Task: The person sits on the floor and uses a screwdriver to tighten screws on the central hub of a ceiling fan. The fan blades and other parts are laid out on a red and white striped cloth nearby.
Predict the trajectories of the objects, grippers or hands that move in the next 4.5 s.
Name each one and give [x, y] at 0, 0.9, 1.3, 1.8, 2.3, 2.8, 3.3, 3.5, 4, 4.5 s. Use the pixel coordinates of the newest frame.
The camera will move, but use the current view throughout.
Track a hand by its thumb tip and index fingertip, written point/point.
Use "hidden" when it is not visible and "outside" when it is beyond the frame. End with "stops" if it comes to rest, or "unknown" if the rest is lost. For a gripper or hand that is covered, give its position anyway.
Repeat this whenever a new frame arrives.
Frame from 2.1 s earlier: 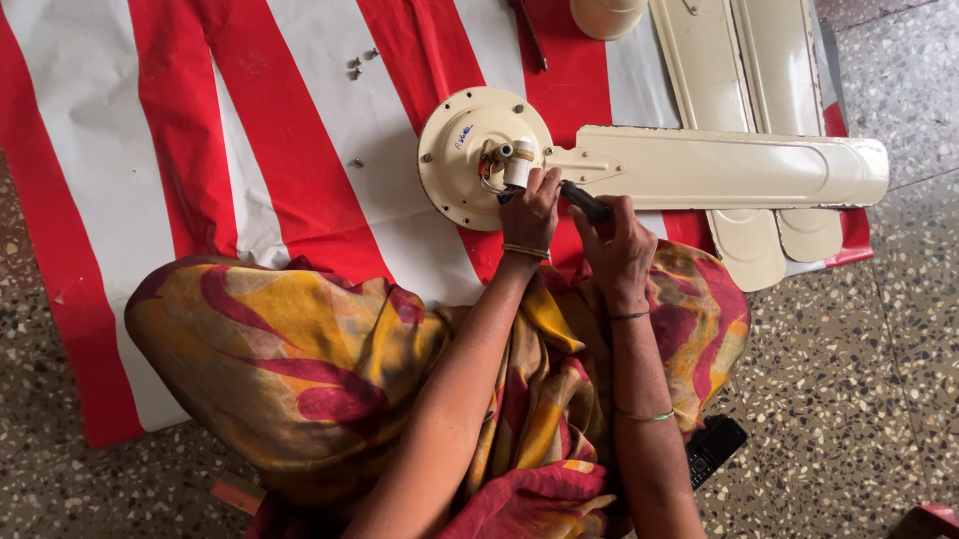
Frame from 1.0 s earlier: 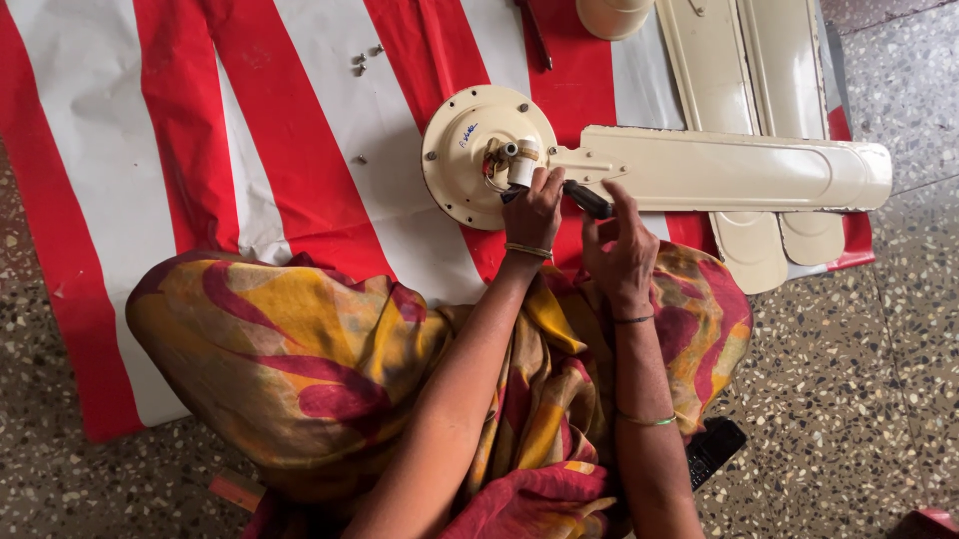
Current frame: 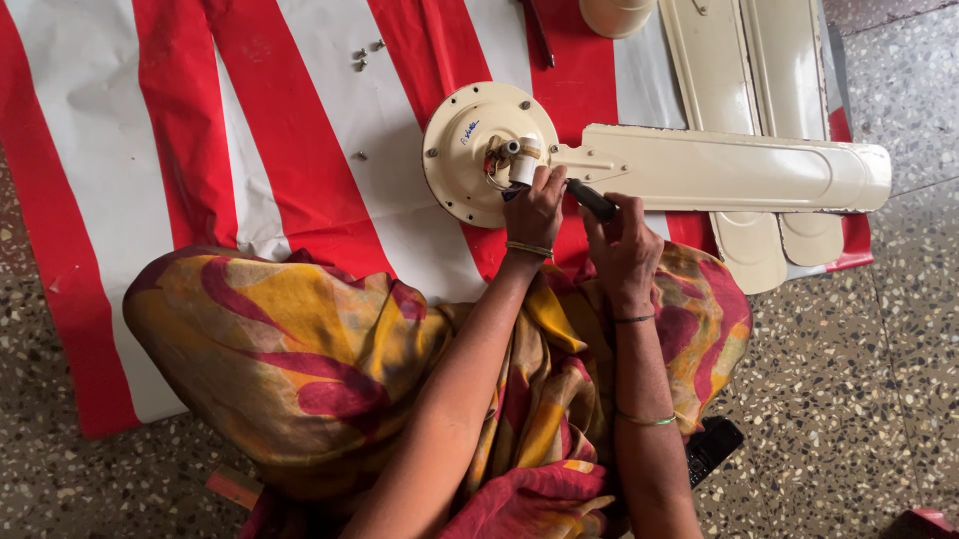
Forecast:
black-handled screwdriver: [589, 199] [588, 198] [588, 200] [584, 195] [580, 190] [583, 188] [614, 147] [606, 151] [599, 149] [590, 160]
left hand: [563, 183]/[563, 167] [554, 181]/[558, 160] [551, 185]/[559, 146] [554, 178]/[549, 148] [553, 183]/[551, 152] [549, 188]/[551, 160] [564, 198]/[568, 177] [563, 200]/[569, 185] [556, 215]/[566, 195] [557, 224]/[565, 200]
right hand: [585, 210]/[610, 196] [581, 213]/[606, 186] [581, 210]/[592, 190] [581, 205]/[589, 181] [576, 202]/[585, 177] [573, 195]/[587, 174] [590, 148]/[641, 111] [583, 152]/[640, 111] [586, 157]/[635, 114] [581, 165]/[629, 124]

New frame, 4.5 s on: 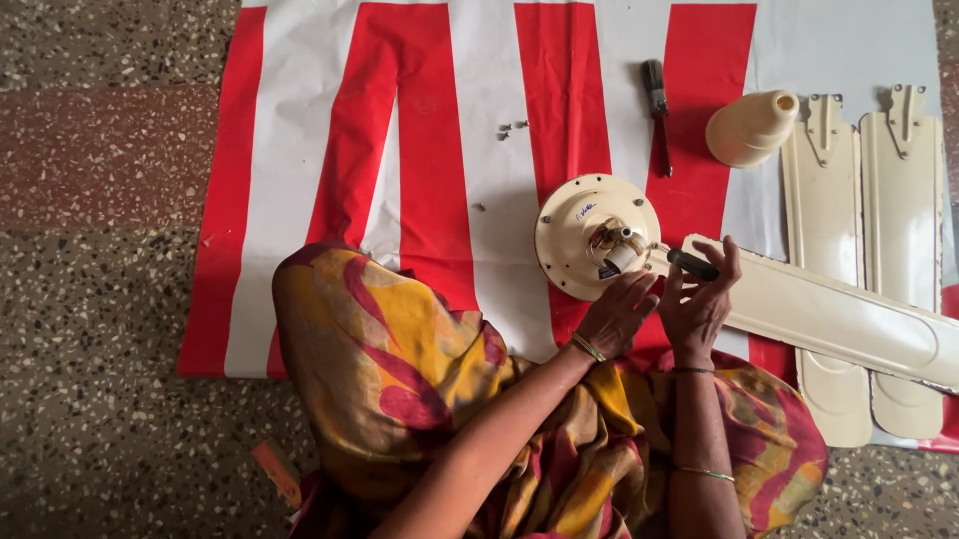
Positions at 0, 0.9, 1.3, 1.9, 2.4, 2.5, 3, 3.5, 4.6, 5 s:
black-handled screwdriver: [686, 262] [691, 264] [690, 265] [706, 263] [707, 262] [704, 262] [697, 262] [693, 264] [688, 271] [683, 267]
left hand: [638, 316]/[651, 295] [635, 319]/[649, 309] [562, 278]/[568, 272] [563, 278]/[563, 272] [665, 279]/[670, 238] [670, 266]/[679, 236] [663, 257]/[673, 239] [667, 249]/[670, 238] [659, 256]/[667, 240] [651, 254]/[661, 236]
right hand: [675, 265]/[730, 239] [685, 272]/[726, 244] [683, 275]/[731, 245] [692, 263]/[744, 239] [697, 267]/[734, 239] [693, 268]/[727, 242] [690, 270]/[721, 241] [683, 271]/[715, 247] [681, 281]/[708, 276] [677, 280]/[705, 277]

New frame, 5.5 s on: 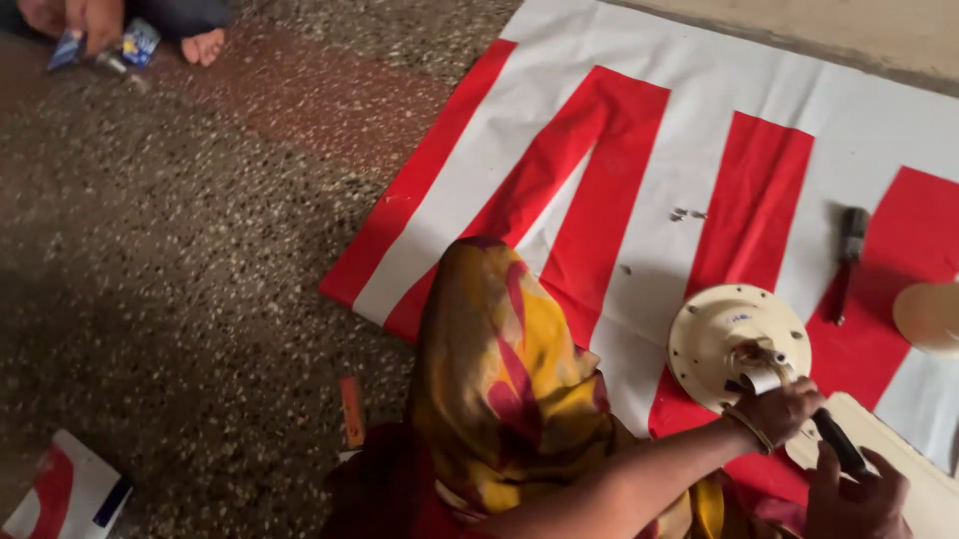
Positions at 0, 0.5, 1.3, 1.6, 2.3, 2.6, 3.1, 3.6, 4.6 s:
black-handled screwdriver: [836, 439] [835, 439] [842, 441] [844, 447] [844, 454] stops
left hand: [812, 409]/[822, 401] [810, 418]/[832, 416] [815, 420]/[837, 411] [819, 422]/[840, 415] [817, 426]/[841, 418] [818, 424]/[839, 417] [816, 426]/[838, 417] [819, 429]/[840, 419] [823, 430]/[840, 420]
right hand: [818, 458]/[849, 469] [827, 460]/[861, 453] [832, 457]/[865, 449] [833, 460]/[876, 453] [835, 463]/[878, 466] [841, 462]/[878, 468] [843, 465]/[885, 469] [847, 465]/[881, 467] [839, 467]/[890, 469]

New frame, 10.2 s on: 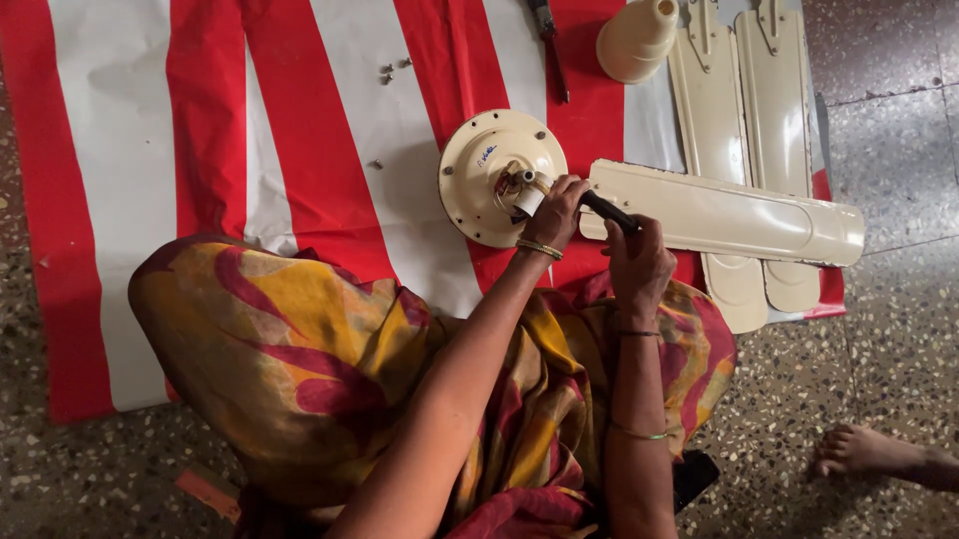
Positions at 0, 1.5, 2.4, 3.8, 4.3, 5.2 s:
right hand: [610, 223]/[630, 216] [611, 220]/[621, 249] [602, 224]/[626, 216] [606, 223]/[628, 215] [604, 222]/[629, 218] [605, 227]/[635, 212]

